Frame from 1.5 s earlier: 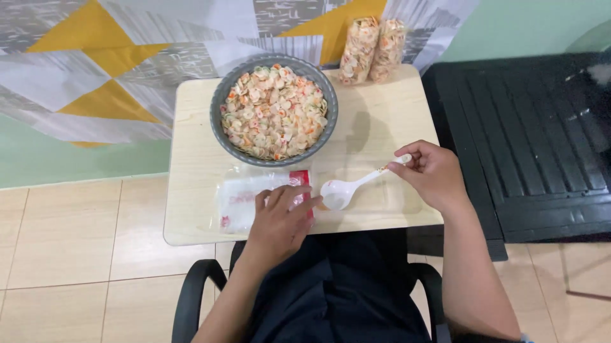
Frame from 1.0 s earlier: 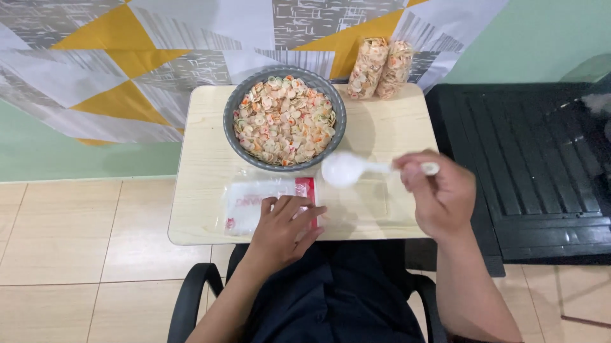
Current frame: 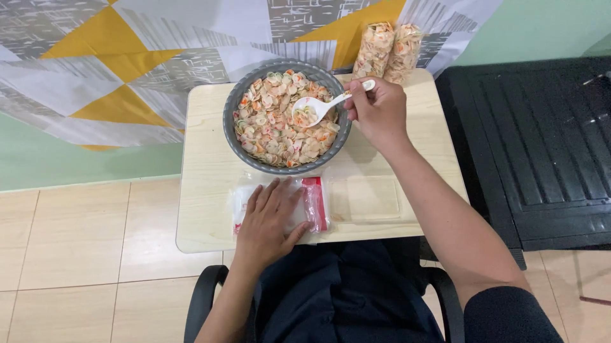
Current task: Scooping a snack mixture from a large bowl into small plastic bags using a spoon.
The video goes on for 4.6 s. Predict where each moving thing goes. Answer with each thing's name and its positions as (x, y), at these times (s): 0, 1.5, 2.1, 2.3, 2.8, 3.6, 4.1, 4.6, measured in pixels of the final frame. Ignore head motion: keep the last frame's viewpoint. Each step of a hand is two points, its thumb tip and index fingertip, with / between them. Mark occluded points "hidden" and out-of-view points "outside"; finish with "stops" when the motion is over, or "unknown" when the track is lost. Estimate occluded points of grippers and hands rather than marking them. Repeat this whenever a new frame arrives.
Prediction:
white plastic spoon: (325, 107) (383, 191) (384, 182) (390, 143) (310, 103) (336, 117) (376, 172) (350, 137)
left hand: (310, 223)/(302, 191) (321, 211)/(326, 213) (322, 220)/(323, 214) (299, 212)/(298, 202) (296, 212)/(293, 208) (296, 212)/(295, 204) stops
right hand: (356, 82)/(344, 88) (422, 190)/(411, 194) (425, 169)/(412, 175) (441, 137)/(423, 143) (316, 99)/(313, 101) (379, 88)/(366, 94) (423, 177)/(407, 179) (388, 148)/(378, 145)

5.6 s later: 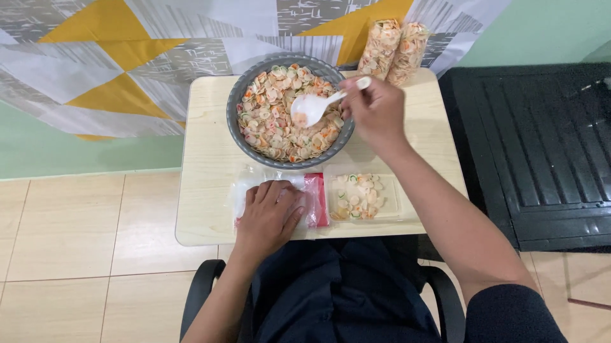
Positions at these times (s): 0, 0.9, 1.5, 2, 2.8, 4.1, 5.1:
white plastic spoon: (325, 103) (383, 159) (330, 125) (319, 121) (354, 125) (377, 182) (307, 113)
right hand: (349, 84)/(339, 90) (427, 165)/(412, 169) (349, 121)/(344, 122) (330, 107)/(327, 115) (404, 105)/(390, 108) (404, 187)/(393, 188) (319, 111)/(311, 114)

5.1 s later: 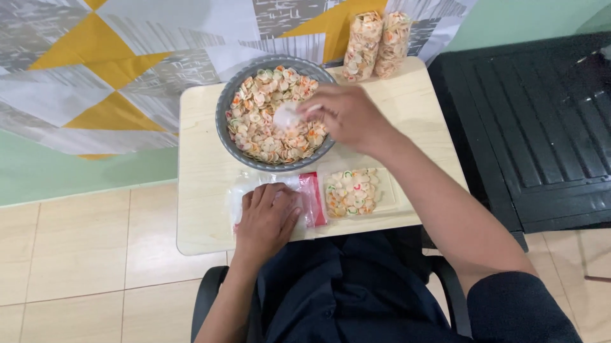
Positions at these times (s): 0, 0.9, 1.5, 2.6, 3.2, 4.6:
white plastic spoon: (294, 113) (329, 101) (378, 163) (302, 125) (278, 125) (342, 124)
right hand: (306, 110)/(299, 114) (370, 69)/(356, 76) (414, 173)/(401, 174) (318, 123)/(309, 122) (304, 136)/(286, 140) (390, 96)/(376, 101)

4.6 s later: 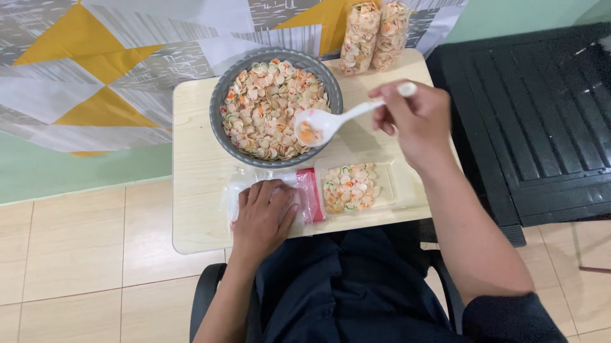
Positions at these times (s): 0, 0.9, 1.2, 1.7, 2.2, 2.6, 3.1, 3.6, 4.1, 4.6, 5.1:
white plastic spoon: (339, 119) (374, 165) (357, 135) (302, 128) (303, 114) (316, 105) (377, 155) (371, 167) (334, 123) (305, 100) (303, 117)
right hand: (388, 90)/(373, 96) (415, 173)/(399, 175) (398, 152)/(386, 150) (320, 129)/(309, 127) (309, 110)/(305, 113) (340, 90)/(332, 94) (430, 134)/(414, 138) (406, 183)/(392, 183) (365, 138)/(358, 132) (315, 102)/(308, 98) (311, 117)/(307, 116)

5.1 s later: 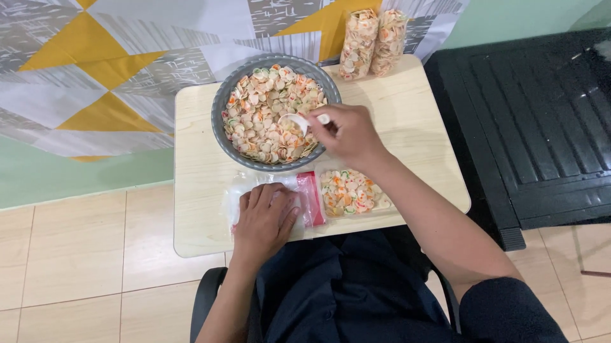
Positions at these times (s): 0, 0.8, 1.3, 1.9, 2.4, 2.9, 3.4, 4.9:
white plastic spoon: (303, 121) (318, 113) (312, 119) (319, 116) (325, 115) (372, 156) (375, 171) (304, 118)
right hand: (310, 121)/(306, 121) (334, 108)/(328, 107) (325, 116)/(318, 118) (335, 106)/(327, 108) (359, 95)/(349, 97) (422, 133)/(408, 136) (417, 173)/(401, 179) (312, 109)/(308, 114)

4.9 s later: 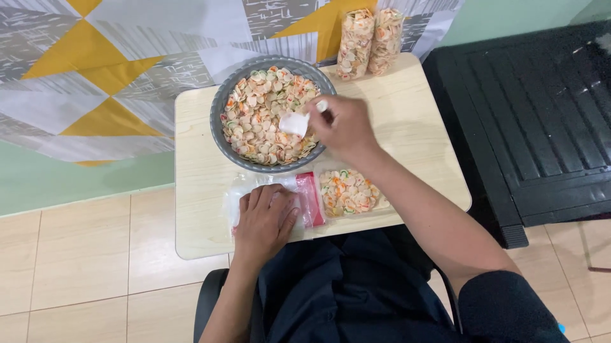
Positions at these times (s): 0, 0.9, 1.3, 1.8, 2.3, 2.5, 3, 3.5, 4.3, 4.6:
white plastic spoon: (302, 119) (358, 171) (332, 126) (298, 107) (300, 125) (307, 121) (303, 123) (323, 124) (377, 174) (352, 134)
right hand: (310, 110)/(305, 115) (390, 173)/(374, 176) (363, 137)/(354, 134) (313, 108)/(306, 105) (307, 116)/(303, 120) (321, 108)/(315, 116) (313, 112)/(309, 119) (364, 96)/(352, 103) (418, 182)/(404, 186) (390, 150)/(381, 147)

